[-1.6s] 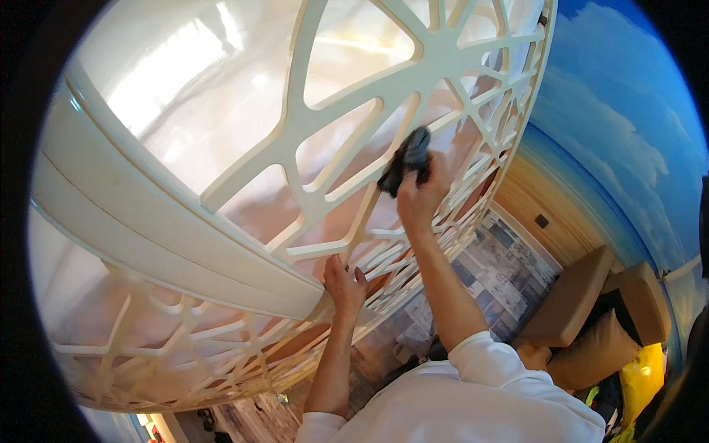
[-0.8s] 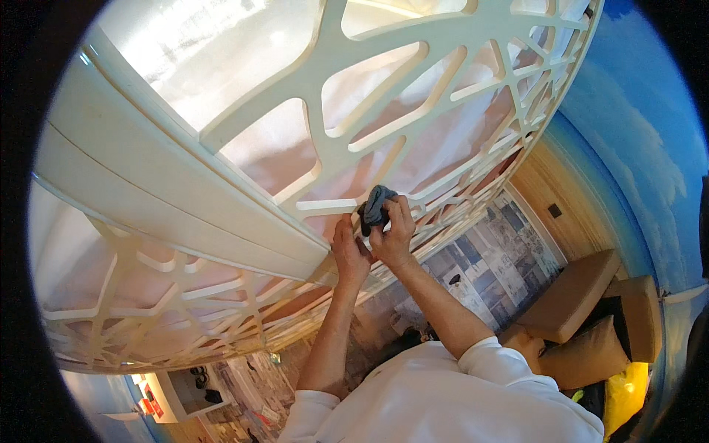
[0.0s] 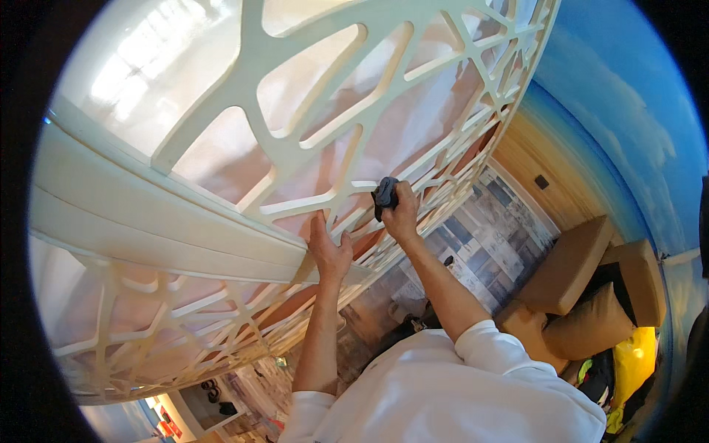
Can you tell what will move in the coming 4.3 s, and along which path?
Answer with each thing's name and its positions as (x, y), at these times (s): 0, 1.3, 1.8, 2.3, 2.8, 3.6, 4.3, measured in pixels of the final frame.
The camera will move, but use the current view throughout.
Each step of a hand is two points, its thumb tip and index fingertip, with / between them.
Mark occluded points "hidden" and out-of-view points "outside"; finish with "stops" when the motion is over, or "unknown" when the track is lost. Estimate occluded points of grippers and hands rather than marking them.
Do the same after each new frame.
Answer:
dark gray and green cleaning cloth: (385, 196) (385, 201) (333, 239) (320, 241) (375, 227) (421, 174) (464, 131)
left hand: (341, 232)/(319, 206) (320, 256)/(308, 224) (290, 276)/(286, 250) (286, 274)/(284, 255) (324, 233)/(307, 214) (331, 207)/(324, 198) (414, 204)/(411, 194)
right hand: (385, 200)/(386, 187) (381, 205)/(386, 198) (328, 237)/(334, 232) (323, 242)/(327, 235) (373, 230)/(376, 221) (420, 170)/(425, 167) (462, 127)/(466, 126)

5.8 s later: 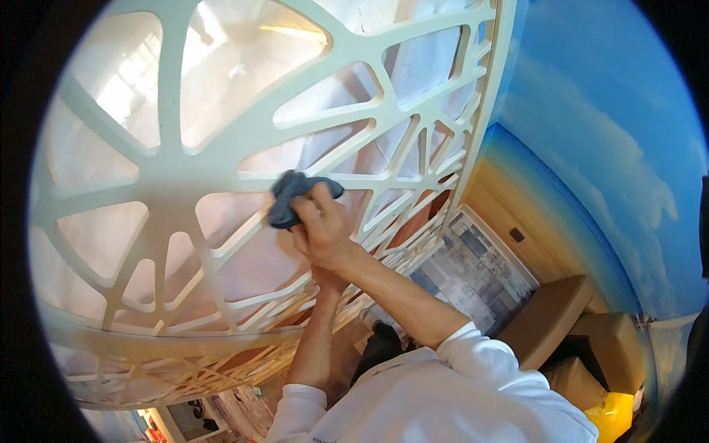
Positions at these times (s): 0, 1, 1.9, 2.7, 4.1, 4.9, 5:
dark gray and green cleaning cloth: (297, 196) (414, 138) (334, 191) (395, 131) (411, 175) (420, 144) (415, 151)
left hand: (355, 249)/(341, 235) (382, 214)/(368, 193) (376, 213)/(367, 205) (373, 203)/(366, 194) (367, 206)/(362, 199) stops
right hand: (296, 216)/(293, 198) (417, 151)/(416, 137) (335, 199)/(339, 173) (416, 124)/(406, 116) (423, 195)/(411, 171) (419, 144)/(430, 139) (414, 153)/(428, 153)

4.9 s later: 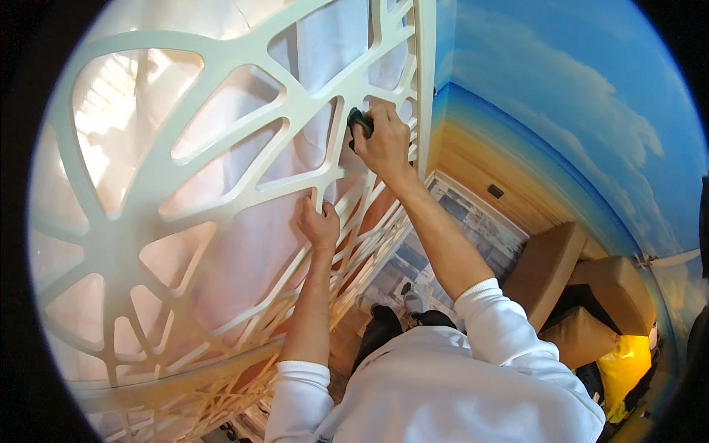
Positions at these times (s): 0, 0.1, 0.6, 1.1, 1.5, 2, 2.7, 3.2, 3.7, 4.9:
dark gray and green cleaning cloth: (359, 124) (358, 132) (353, 143) (350, 169) (387, 164) (375, 168) (334, 168) (324, 240) (337, 219) (371, 131)
left hand: (323, 201)/(315, 192) (323, 202)/(314, 194) (325, 200)/(317, 193) (323, 201)/(315, 191) (321, 205)/(313, 192) (326, 206)/(317, 194) (306, 214)/(313, 198) (302, 206)/(315, 194) (301, 185)/(320, 186) (298, 197)/(311, 195)
right hand: (359, 124)/(369, 116) (357, 135)/(371, 131) (353, 123)/(354, 132) (359, 181)/(357, 165) (389, 159)/(397, 159) (373, 167)/(378, 164) (338, 177)/(343, 170) (328, 247)/(330, 240) (332, 239)/(321, 215) (384, 137)/(374, 117)

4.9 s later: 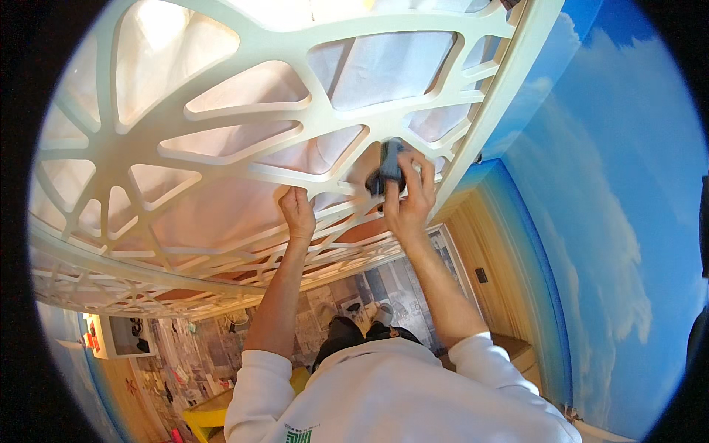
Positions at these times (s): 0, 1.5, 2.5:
dark gray and green cleaning cloth: (388, 168) (391, 126) (323, 140)
right hand: (396, 180)/(398, 158) (391, 124)/(399, 122) (330, 149)/(331, 137)

